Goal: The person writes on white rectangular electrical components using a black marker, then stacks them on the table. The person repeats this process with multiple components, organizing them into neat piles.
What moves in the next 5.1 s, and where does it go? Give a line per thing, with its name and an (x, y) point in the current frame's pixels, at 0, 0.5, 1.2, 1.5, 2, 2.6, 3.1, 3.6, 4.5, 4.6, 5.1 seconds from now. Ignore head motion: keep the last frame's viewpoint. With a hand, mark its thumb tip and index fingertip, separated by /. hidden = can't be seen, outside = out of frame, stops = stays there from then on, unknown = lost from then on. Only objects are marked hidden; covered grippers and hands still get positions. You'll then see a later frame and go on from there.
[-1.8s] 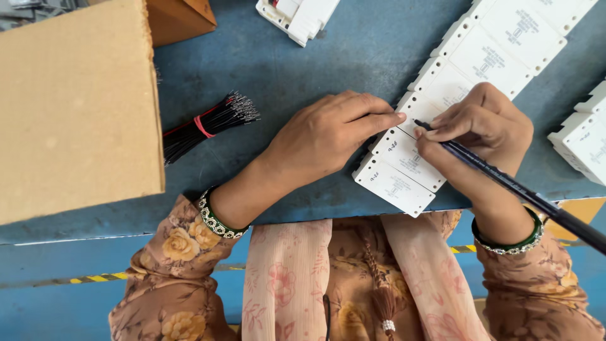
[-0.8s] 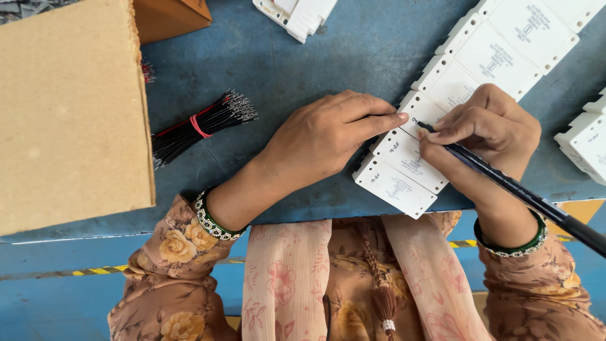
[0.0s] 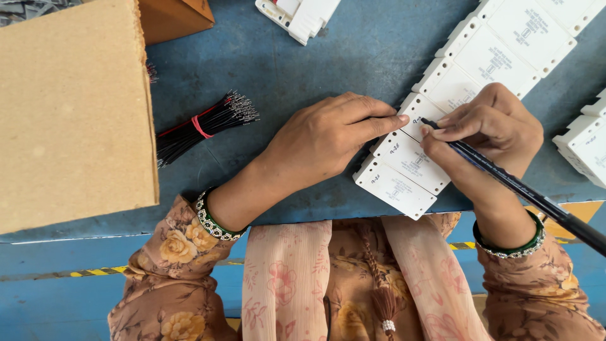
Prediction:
black marker: (518, 187) (518, 186) (522, 179) (542, 131) (539, 151) (533, 145) stops
left hand: (366, 131)/(404, 117) (366, 131)/(404, 117) (366, 130)/(402, 117) (384, 110)/(411, 85) (383, 105)/(420, 83) (385, 103)/(421, 81) (388, 103)/(421, 82) (388, 109)/(420, 84) stops
right hand: (425, 131)/(444, 136) (427, 129)/(446, 138) (433, 129)/(452, 138) (454, 97)/(476, 106) (438, 101)/(458, 104) (441, 101)/(461, 104) (442, 101)/(466, 104) (444, 99)/(462, 100) (444, 96)/(465, 99) (444, 95)/(464, 98) (446, 96)/(464, 104)

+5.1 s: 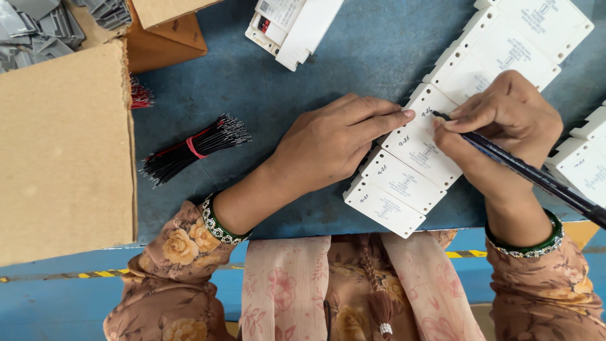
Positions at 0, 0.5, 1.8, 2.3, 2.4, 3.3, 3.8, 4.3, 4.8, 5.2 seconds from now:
black marker: (524, 169) (522, 170) (584, 140) (569, 141) (560, 138) (526, 131) stops
left hand: (379, 133)/(410, 113) (379, 133)/(412, 115) (380, 121)/(416, 99) (398, 97)/(437, 74) (396, 97)/(434, 73) (395, 95)/(426, 72) stops
right hand: (438, 119)/(456, 128) (435, 126)/(454, 130) (515, 89)/(534, 104) (452, 93)/(472, 98) (451, 88)/(470, 96) (440, 97)/(457, 94) (446, 98)/(462, 100) (443, 100)/(461, 101) (445, 97)/(462, 98) (447, 96)/(465, 98)

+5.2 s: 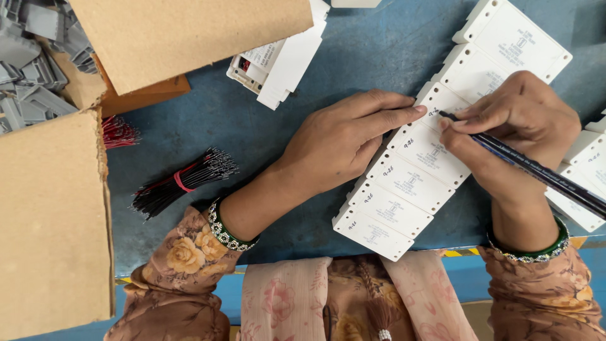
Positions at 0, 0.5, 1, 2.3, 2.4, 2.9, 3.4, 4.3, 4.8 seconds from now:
black marker: (526, 165) (526, 164) (579, 134) (470, 290) (470, 284) (482, 273) (553, 260) (575, 273) (565, 265)
set of three white components: (390, 210) (390, 210) (390, 210) (395, 203) (394, 204) (379, 195) (511, 168) outside outside
left hand: (391, 130)/(424, 107) (386, 130)/(423, 107) (393, 128)/(429, 107) (358, 257)/(423, 202) (354, 260)/(432, 216) (357, 239)/(444, 216) (471, 261)/outside outside outside
right hand: (444, 126)/(463, 129) (446, 125)/(465, 128) (518, 98)/(540, 105) (436, 254)/(471, 220) (439, 247)/(480, 218) (481, 227)/(497, 214) outside outside outside

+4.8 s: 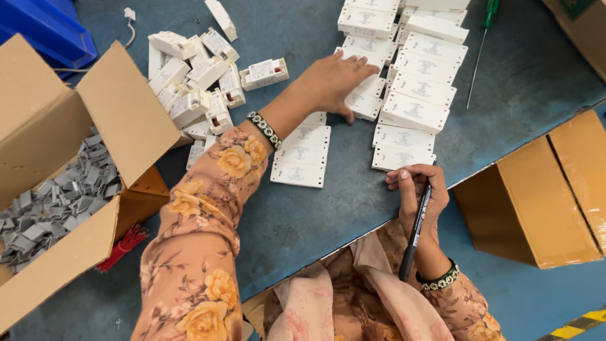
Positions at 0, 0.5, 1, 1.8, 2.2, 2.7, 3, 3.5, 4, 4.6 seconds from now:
black marker: (418, 224) (422, 227) (437, 225) (334, 200) (329, 207) (328, 207) (331, 205) (330, 201) stops
set of three white components: (365, 92) (365, 105) stops
set of four white components: (302, 149) (307, 167) (294, 215) (297, 206) stops
left hand: (352, 123)/(377, 65) (307, 205)/(337, 136) (293, 206)/(290, 158) (273, 199)/(278, 188) stops
right hand: (404, 171)/(409, 168) (405, 179)/(410, 179) (377, 184)/(380, 177) (292, 203)/(295, 199) (293, 206)/(297, 202) (295, 205)/(298, 202) (298, 205)/(300, 200) (297, 203)/(300, 199) (298, 201)/(301, 198) (300, 202)/(305, 201)

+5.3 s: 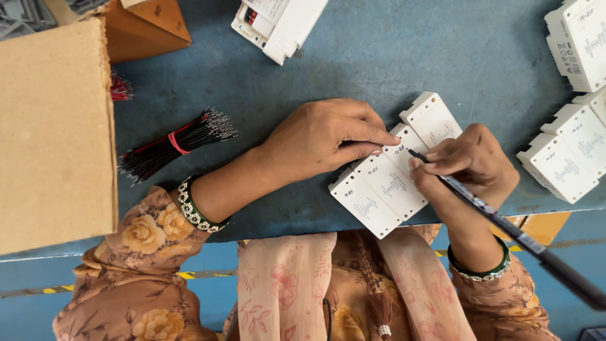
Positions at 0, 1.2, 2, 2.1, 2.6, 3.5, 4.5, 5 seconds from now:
black marker: (508, 228) (512, 193) (511, 192) (511, 192) (511, 194) (515, 193) (471, 206) outside
set of four white components: (399, 166) (399, 166) (399, 166) (399, 166) (399, 166) (399, 166) (418, 203) (593, 142)
left hand: (380, 153)/(396, 140) (391, 124)/(408, 112) (391, 124)/(408, 113) (392, 124)/(407, 114) (391, 124)/(408, 112) (392, 127)/(410, 115) (365, 236)/(387, 174) (451, 165)/(524, 42)
right hand: (416, 158)/(433, 172) (418, 137)/(435, 146) (420, 136)/(438, 148) (420, 135)/(438, 147) (420, 132)/(436, 144) (426, 134)/(444, 144) (460, 156)/(473, 132) outside

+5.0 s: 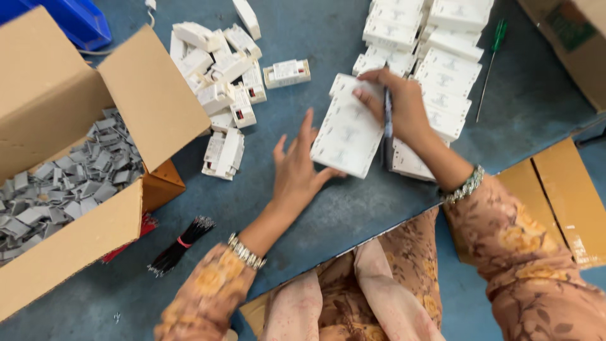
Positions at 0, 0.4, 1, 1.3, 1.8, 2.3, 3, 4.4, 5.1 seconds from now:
black marker: (388, 116) (407, 51) (375, 240) (369, 231) (376, 236) (399, 212) (479, 230) (396, 235) (392, 236)
set of four white components: (349, 126) (375, 64) (378, 76) stops
white rectangular component: (246, 17) (246, 17) (246, 17) outside (309, 121) (336, 198) stops
white rectangular component: (286, 73) (286, 73) (286, 73) (286, 73) (286, 73) (286, 73) (382, 203) (323, 250) (323, 250)
white rectangular component: hidden hidden hidden hidden hidden (296, 186) (305, 189) (308, 205) (308, 205)
white rectangular component: hidden hidden hidden hidden (234, 131) (256, 171) stops
white rectangular component: hidden hidden hidden hidden (213, 163) (229, 194) stops
left hand: (345, 176)/(304, 115) (373, 109)/(339, 46) (266, 3)/outside (270, 11)/outside (306, 149)/(321, 116) (299, 212)/(296, 183) (284, 182)/(298, 176) (304, 197)/(286, 146) (270, 172)/(262, 156)
right hand: (357, 94)/(363, 81) (383, 25)/(398, 10) (356, 207)/(361, 205) (351, 197)/(357, 198) (354, 195)/(359, 197) (372, 186)/(385, 170) (419, 181)/(405, 174) (370, 203)/(379, 196) (369, 203)/(376, 198)

